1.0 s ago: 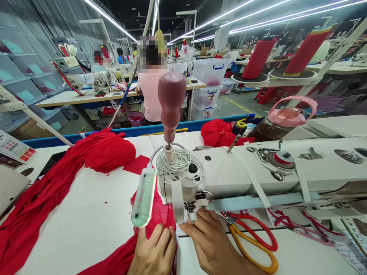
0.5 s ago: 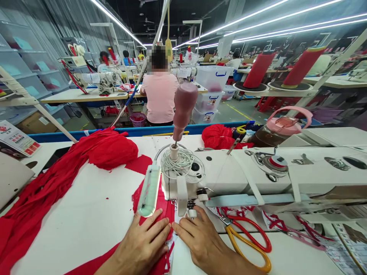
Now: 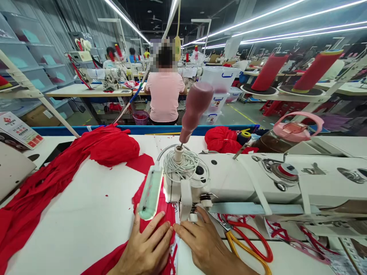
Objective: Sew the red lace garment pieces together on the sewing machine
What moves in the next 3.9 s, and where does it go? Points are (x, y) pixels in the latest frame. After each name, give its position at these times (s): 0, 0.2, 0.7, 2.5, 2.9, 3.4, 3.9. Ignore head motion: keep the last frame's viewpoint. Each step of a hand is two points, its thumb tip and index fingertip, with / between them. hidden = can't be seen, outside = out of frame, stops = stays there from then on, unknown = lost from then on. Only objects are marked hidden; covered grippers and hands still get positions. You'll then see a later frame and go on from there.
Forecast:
red lace garment piece: (154, 235) (154, 234) hidden (143, 238) (145, 240) (138, 233) (139, 230)
right hand: (194, 237)/(173, 226) (194, 234)/(172, 219) (194, 227)/(183, 225) (179, 239)/(171, 245) (181, 233)/(170, 225) (176, 232)/(167, 228) (178, 228)/(167, 228)

